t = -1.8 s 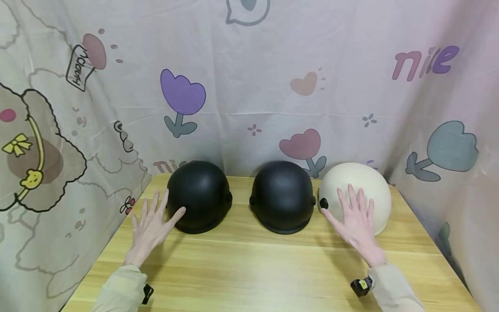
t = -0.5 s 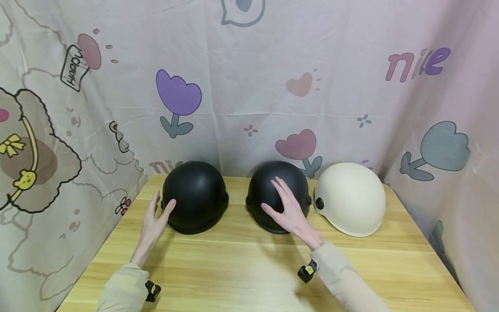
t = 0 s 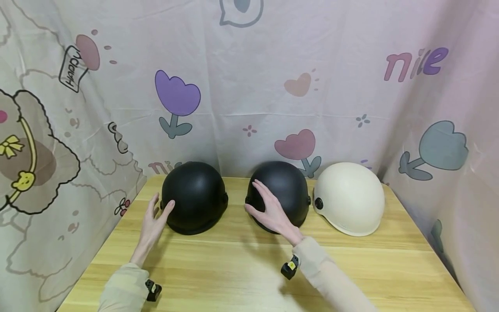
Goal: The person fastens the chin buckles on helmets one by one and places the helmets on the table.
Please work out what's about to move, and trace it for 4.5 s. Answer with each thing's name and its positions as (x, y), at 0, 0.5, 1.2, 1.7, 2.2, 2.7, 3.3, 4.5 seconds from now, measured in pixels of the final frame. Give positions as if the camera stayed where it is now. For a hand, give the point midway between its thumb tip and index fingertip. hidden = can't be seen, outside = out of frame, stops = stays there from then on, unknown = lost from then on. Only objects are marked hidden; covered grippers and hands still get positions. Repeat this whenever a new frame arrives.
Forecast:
right hand: (244, 194) (229, 198) (219, 198) (212, 199) (210, 200) (211, 201) (211, 199) (211, 192)

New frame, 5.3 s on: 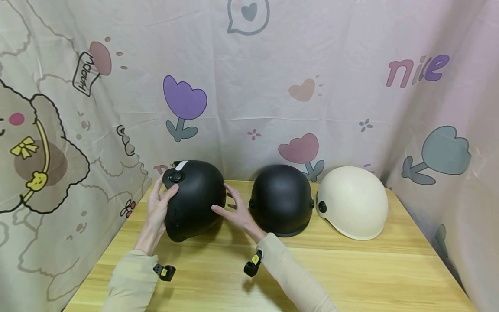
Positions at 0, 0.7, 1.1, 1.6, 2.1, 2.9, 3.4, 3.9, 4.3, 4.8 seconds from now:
left hand: (166, 179) (178, 179) (185, 180) (189, 189) (181, 197) (160, 197) (157, 197) (157, 199) (157, 201) (157, 203)
right hand: (212, 195) (214, 194) (215, 194) (219, 190) (218, 189) (222, 200) (225, 200) (227, 200) (222, 195) (203, 190)

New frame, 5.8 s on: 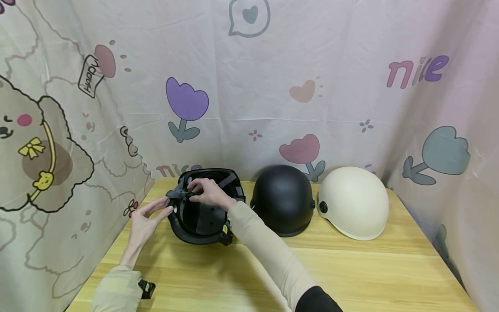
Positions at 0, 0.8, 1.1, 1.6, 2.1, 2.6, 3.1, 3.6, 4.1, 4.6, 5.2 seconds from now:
left hand: (161, 204) (160, 204) (160, 204) (163, 201) (161, 201) (159, 202) (156, 202) (155, 202) (150, 204) (146, 198) (155, 192)
right hand: (181, 195) (192, 194) (201, 192) (202, 191) (208, 197) (204, 197) (206, 196) (208, 193) (206, 191) (204, 195) (205, 188)

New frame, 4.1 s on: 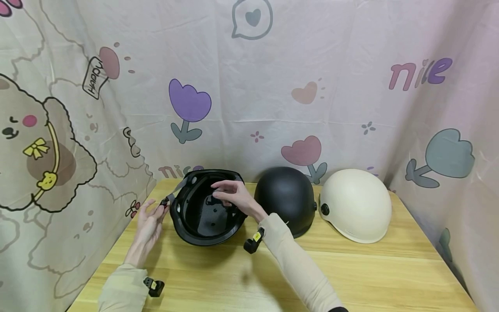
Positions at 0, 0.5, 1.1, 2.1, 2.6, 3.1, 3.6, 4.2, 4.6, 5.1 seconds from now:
left hand: (152, 205) (148, 199) (157, 192) (180, 188) (186, 187) (193, 194) (193, 197) (191, 200) (190, 203) (193, 210)

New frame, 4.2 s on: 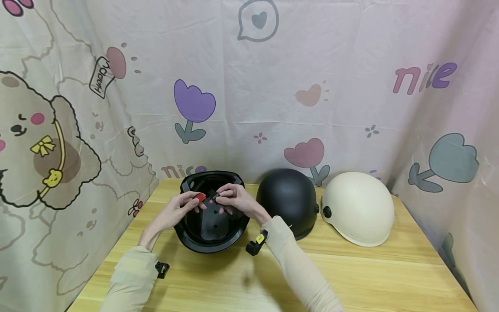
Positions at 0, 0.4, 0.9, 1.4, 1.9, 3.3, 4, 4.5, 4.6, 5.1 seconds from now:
black helmet: (211, 212) (211, 212) (213, 212) (213, 212) (214, 212) (210, 210) (205, 210) (202, 210) stops
left hand: (194, 200) (193, 203) (196, 210) (197, 211) (198, 213) (179, 205) (168, 202) (161, 201) stops
right hand: (210, 198) (211, 196) (212, 198) (210, 202) (206, 205) (227, 196) (228, 207) stops

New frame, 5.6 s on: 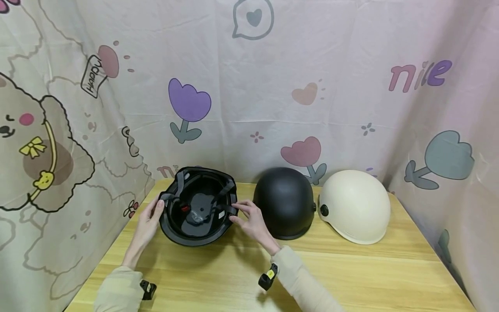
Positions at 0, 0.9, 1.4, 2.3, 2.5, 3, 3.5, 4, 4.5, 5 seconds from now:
left hand: (152, 199) (157, 193) (158, 191) (163, 189) (166, 189) (172, 191) stops
right hand: (225, 213) (225, 217) (224, 218) (220, 223) (219, 226) (219, 227) (220, 227) (221, 226) (221, 221) (210, 209)

